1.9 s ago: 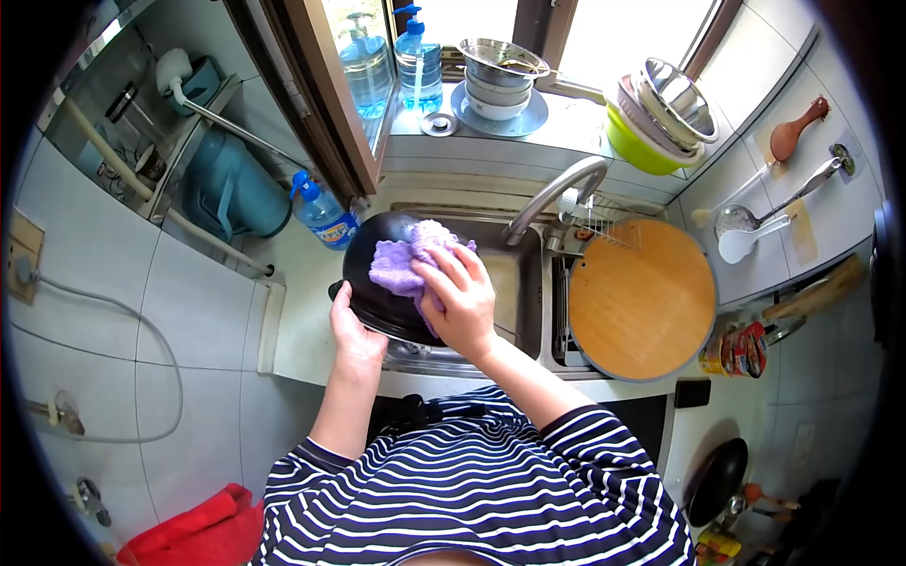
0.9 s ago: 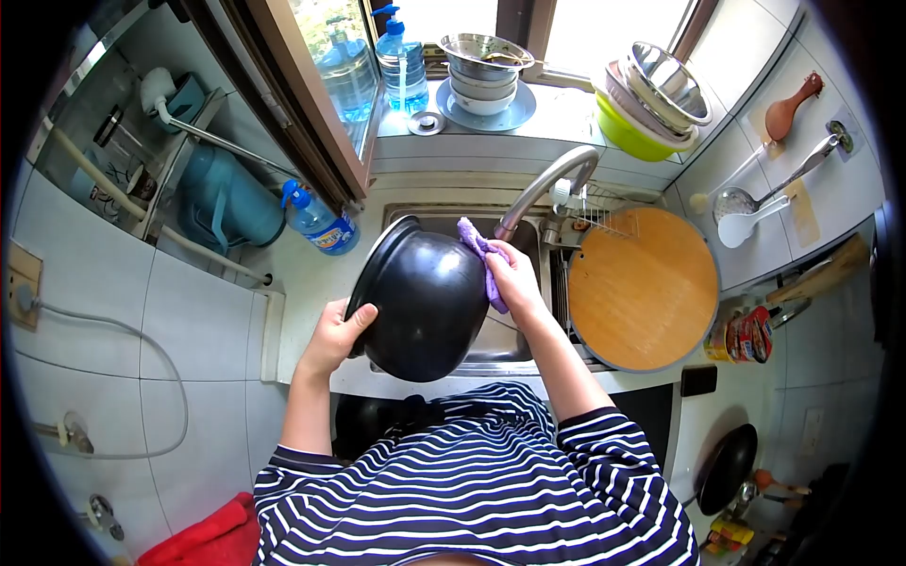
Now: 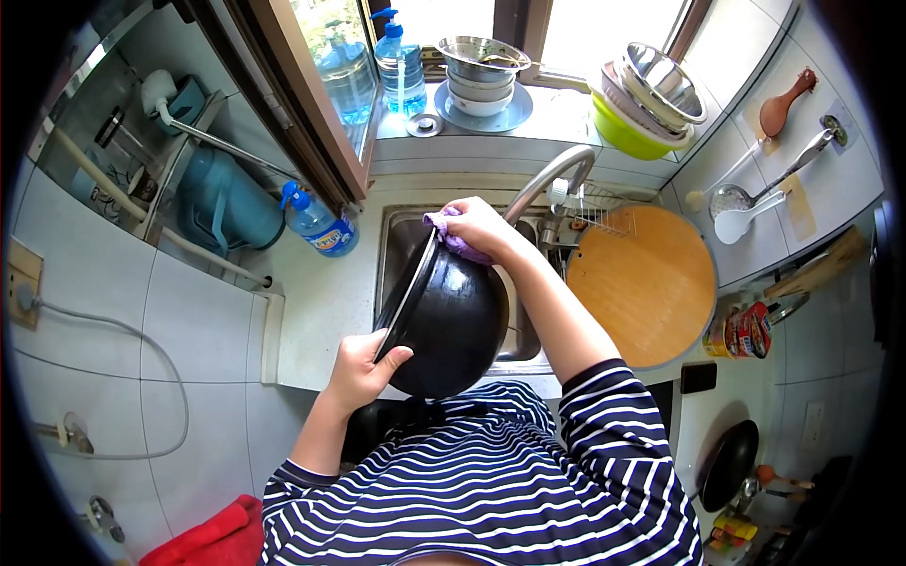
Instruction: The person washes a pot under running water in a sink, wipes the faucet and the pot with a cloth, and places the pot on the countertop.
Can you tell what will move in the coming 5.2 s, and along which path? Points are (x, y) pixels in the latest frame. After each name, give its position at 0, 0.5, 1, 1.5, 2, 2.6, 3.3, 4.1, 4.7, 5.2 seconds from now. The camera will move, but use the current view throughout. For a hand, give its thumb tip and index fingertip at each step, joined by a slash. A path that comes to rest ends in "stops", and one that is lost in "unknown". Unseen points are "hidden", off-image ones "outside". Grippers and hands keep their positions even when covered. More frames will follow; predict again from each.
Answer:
black pot: (443, 314) (442, 310) (452, 293) (430, 312) (394, 281) (394, 258) (379, 260) (399, 275) (393, 276) (405, 311)
purple cloth: (457, 239) (449, 225) (427, 286) (423, 240) (433, 245) (445, 251) (445, 294) (503, 285) (476, 267) (490, 282)
left hand: (410, 351)/(401, 347) (422, 340)/(405, 346) (413, 315)/(412, 307) (410, 333)/(401, 338) (304, 291)/(323, 282) (344, 283)/(360, 268) (327, 293)/(339, 277) (339, 298)/(354, 282) (334, 304)/(348, 286) (327, 286)/(353, 288)
right hand: (434, 221)/(442, 229) (451, 227)/(455, 222) (420, 315)/(423, 298) (427, 245)/(434, 226) (470, 246)/(452, 246) (447, 268)/(454, 247) (459, 290)/(455, 277) (516, 280)/(520, 268) (472, 246)/(470, 240) (471, 267)/(461, 258)

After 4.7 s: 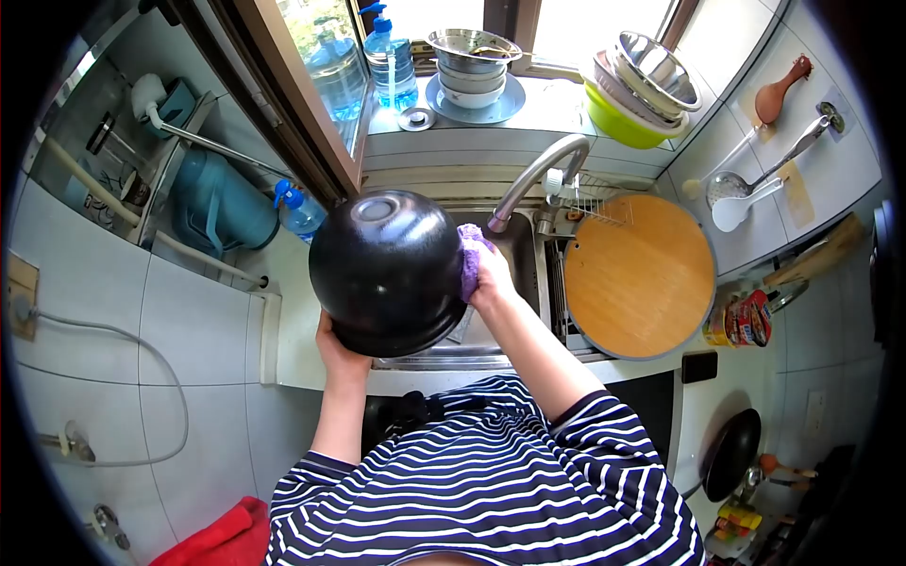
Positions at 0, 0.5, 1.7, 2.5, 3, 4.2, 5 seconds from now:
black pot: (388, 272) (400, 307) (539, 309) (511, 333) (663, 401) (747, 402) (764, 361)
purple cloth: (471, 260) (487, 275) (554, 333) (567, 331) stops
left hand: (329, 302)/(342, 283) (321, 283)/(348, 285) (528, 310)/(520, 323) (446, 322)/(482, 315) (649, 420)/(622, 433) (751, 363)/(751, 377) (743, 353)/(741, 352)
right hand: (467, 239)/(465, 233) (466, 260)/(456, 251) (564, 326)/(563, 322) (570, 350)/(540, 345) (656, 415)/(645, 405) (745, 440)/(742, 426) (786, 380)/(779, 376)

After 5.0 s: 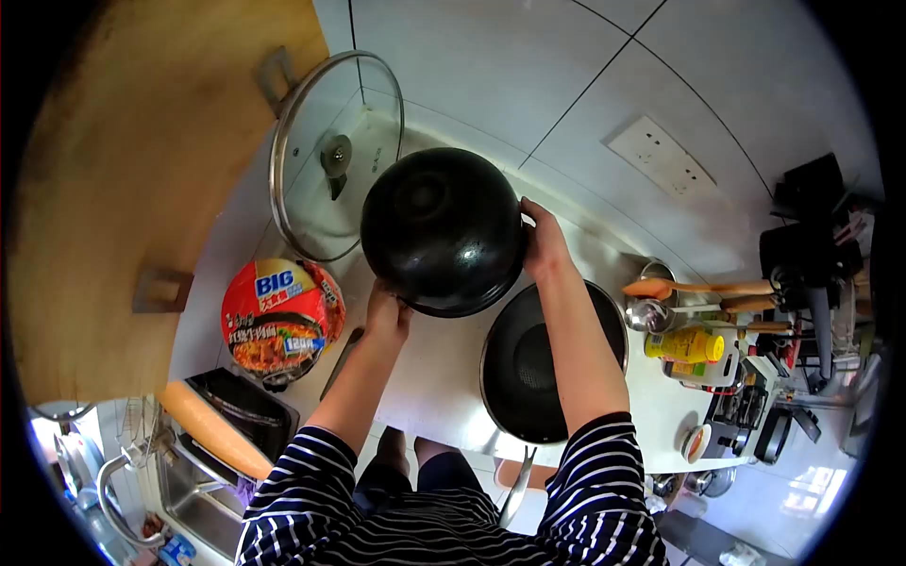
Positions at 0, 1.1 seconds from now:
right hand: (524, 199)/(506, 206) (515, 214)/(500, 213)

